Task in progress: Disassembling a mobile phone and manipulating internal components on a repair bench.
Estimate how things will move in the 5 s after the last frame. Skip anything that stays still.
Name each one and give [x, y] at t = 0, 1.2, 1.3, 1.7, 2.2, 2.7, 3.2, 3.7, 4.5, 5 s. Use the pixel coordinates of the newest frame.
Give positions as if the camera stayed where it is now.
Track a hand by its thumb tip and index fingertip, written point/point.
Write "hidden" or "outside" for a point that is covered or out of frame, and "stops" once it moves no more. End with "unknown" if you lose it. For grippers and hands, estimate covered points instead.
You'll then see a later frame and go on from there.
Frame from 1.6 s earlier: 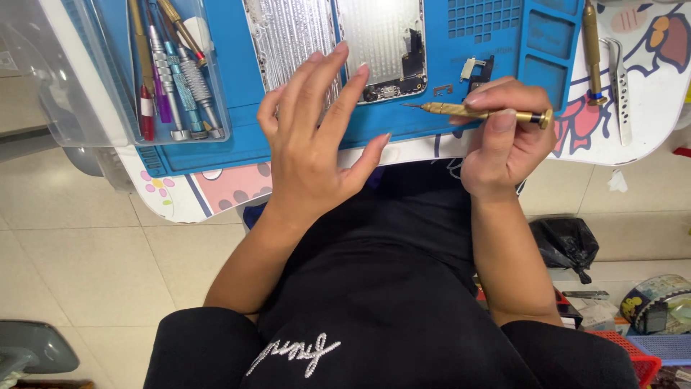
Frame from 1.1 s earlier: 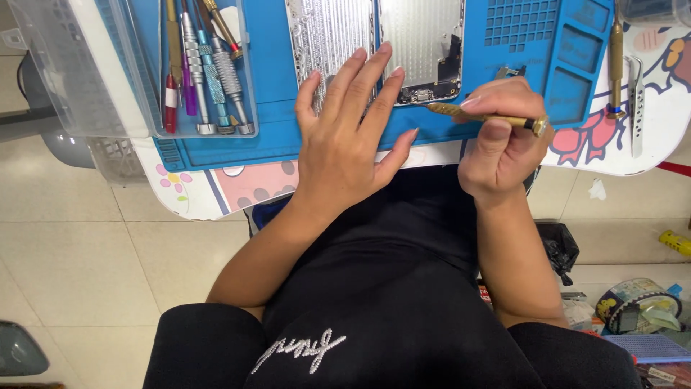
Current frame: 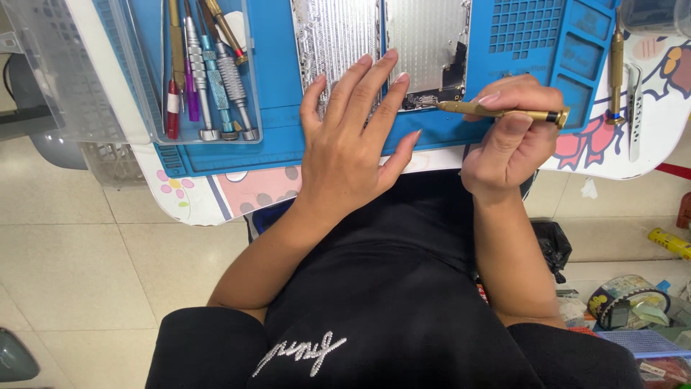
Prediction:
gold precision screwdriver with black band: [497, 111] [543, 116] [560, 120] [562, 125] [558, 131] [557, 128] [544, 121] [464, 99] [453, 101] [435, 87]
left hand: [415, 137]/[402, 80] [416, 140]/[405, 140] [415, 140]/[405, 140] [419, 137]/[415, 135] [441, 124]/[436, 118] [443, 121]/[451, 105] [409, 132]/[397, 76] [401, 129]/[386, 66] stops
right hand: [517, 119]/[496, 99] [590, 120]/[549, 110] [604, 125]/[566, 116] [602, 136]/[573, 119] [594, 140]/[567, 122] [592, 138]/[564, 121] [571, 126]/[552, 117] [467, 105]/[458, 89] [447, 99]/[450, 92] [426, 87]/[434, 76]

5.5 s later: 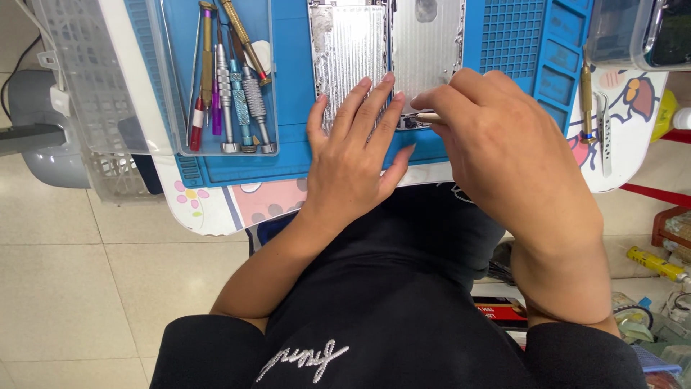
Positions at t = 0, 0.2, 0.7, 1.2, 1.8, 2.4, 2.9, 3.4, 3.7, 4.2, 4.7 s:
gold precision screwdriver with black band: [432, 117] [434, 116] [423, 117] [424, 118] [454, 122] [535, 115] [527, 120] [549, 121] [564, 116] [549, 114] [462, 118]
left hand: [408, 151]/[400, 100] [408, 151]/[399, 100] [407, 151]/[398, 101] [407, 151]/[399, 101] [407, 152]/[400, 101] [419, 158]/[413, 114] [479, 144]/[475, 90] [480, 142]/[479, 93] [480, 150]/[479, 92] [402, 148]/[395, 98] [393, 147]/[385, 94]
right hand: [434, 122]/[426, 102] [426, 121]/[433, 101] [424, 120]/[425, 102] [427, 125]/[419, 109] [452, 127]/[447, 106] [523, 108]/[547, 97] [512, 113]/[536, 104] [536, 110]/[565, 104] [558, 113]/[582, 107] [559, 108]/[561, 116] [488, 124]/[471, 109]

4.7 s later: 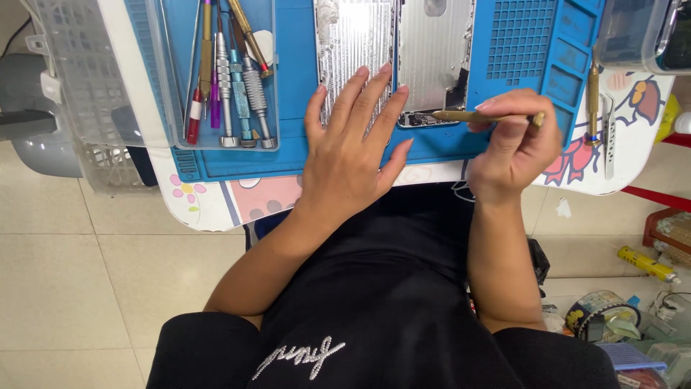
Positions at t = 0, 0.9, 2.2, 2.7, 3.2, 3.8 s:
gold precision screwdriver with black band: [483, 117] [461, 122] [469, 120] [468, 120] [469, 120] [480, 116]
right hand: [511, 125]/[491, 107] [480, 131]/[467, 115] [481, 119]/[475, 109] [478, 120]/[472, 109] [478, 120]/[472, 108] [497, 118]/[489, 106]

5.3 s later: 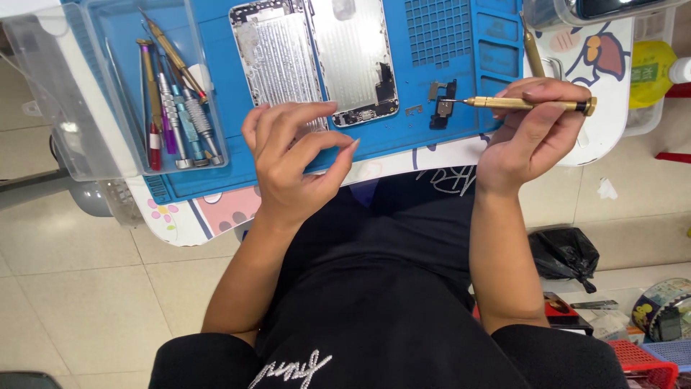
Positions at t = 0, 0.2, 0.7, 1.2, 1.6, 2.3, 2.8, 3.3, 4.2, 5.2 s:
gold precision screwdriver with black band: [520, 104] [516, 108] [516, 110] [515, 106] [513, 106] [510, 109] [503, 103] [499, 103] [495, 104] [493, 103]
left hand: [354, 143]/[346, 146] [389, 116]/[382, 115] [403, 82]/[402, 76] [402, 104]/[400, 74] [410, 115]/[405, 78] [378, 132]/[370, 89] [352, 123]/[347, 112] [339, 126]/[335, 118] [329, 124]/[330, 114] [332, 120]/[329, 110]
right hand: [553, 106]/[531, 99] [547, 108]/[527, 99] [549, 107]/[530, 103] [549, 103]/[524, 101] [547, 102]/[521, 103] [545, 108]/[519, 107] [538, 100]/[513, 101] [532, 100]/[510, 100] [526, 100]/[504, 101] [523, 99]/[501, 100]

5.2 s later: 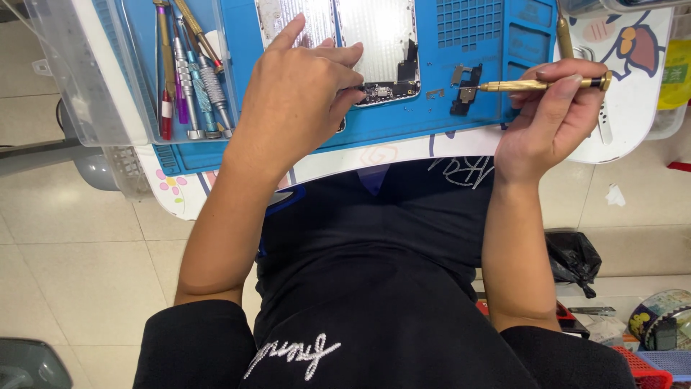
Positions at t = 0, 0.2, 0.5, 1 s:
left hand: [360, 94]/[357, 83] [360, 96]/[359, 81] [365, 87]/[363, 81] [362, 74]/[356, 72]

